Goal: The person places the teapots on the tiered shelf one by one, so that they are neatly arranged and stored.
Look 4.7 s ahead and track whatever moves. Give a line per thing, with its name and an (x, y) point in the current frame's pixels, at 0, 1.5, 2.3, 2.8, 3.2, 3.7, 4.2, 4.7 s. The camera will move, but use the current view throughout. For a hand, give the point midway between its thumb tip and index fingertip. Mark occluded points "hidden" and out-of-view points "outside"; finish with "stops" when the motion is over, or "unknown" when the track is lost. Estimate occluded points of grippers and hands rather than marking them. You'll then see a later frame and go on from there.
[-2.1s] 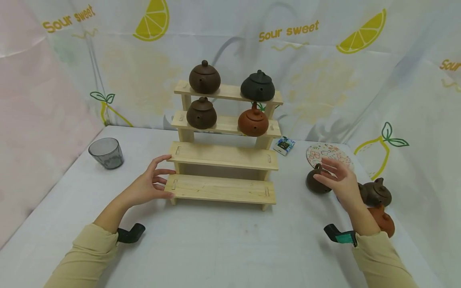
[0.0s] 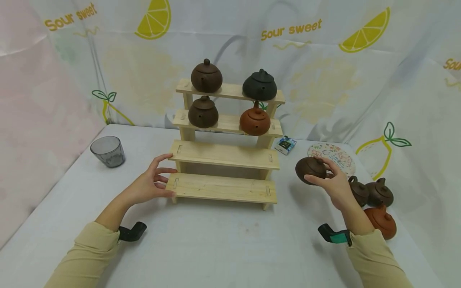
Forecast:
dark brown clay teapot: (310, 170) (257, 163) (217, 153) (202, 148) stops
right hand: (307, 165) (250, 162) (208, 152) (191, 146) (194, 148) (221, 157) (257, 163) (298, 170)

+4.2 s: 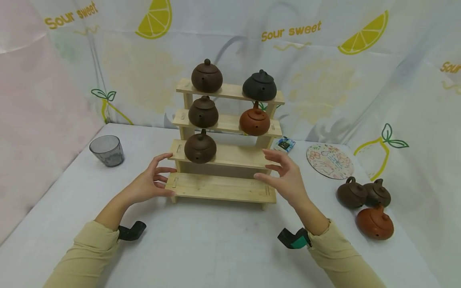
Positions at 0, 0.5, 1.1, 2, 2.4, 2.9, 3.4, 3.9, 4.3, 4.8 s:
red clay teapot: (375, 223) (375, 223) (375, 223) (374, 224) (371, 223) (355, 221) (326, 208) (306, 184) (294, 172) (271, 162)
right hand: (257, 163) (297, 170) (344, 187) (375, 207) (367, 210) (348, 215) (322, 204) (302, 182) (289, 170) (266, 161)

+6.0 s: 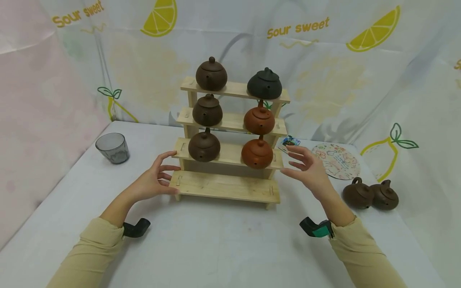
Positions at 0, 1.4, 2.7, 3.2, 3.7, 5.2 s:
dark brown clay teapot: (358, 195) (358, 195) (348, 196) (335, 194) (312, 190) (238, 189)
right hand: (281, 158) (362, 186) (346, 190) (332, 186) (309, 185) (231, 188)

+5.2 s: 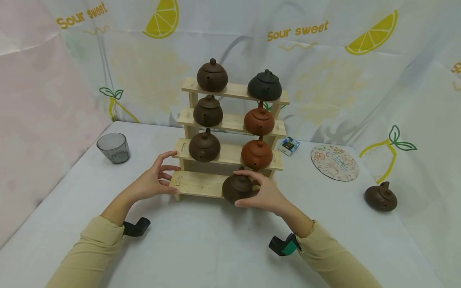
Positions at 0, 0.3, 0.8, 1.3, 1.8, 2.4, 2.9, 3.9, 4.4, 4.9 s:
dark brown clay teapot: (238, 189) (221, 187) (204, 185) (199, 183) stops
right hand: (231, 188) (214, 186) (195, 184) (191, 182) (207, 184) (239, 192) (273, 188) (356, 184) (389, 189) (376, 186)

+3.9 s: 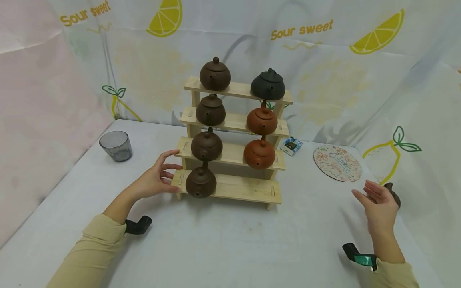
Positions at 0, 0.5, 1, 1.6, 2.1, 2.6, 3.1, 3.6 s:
dark brown clay teapot: (389, 196) (389, 196) (381, 199) (349, 195) (317, 192) (291, 197) (265, 198) (257, 193)
right hand: (358, 185) (393, 190) (379, 187) (344, 187) (311, 184) (284, 190) (256, 194) (251, 193)

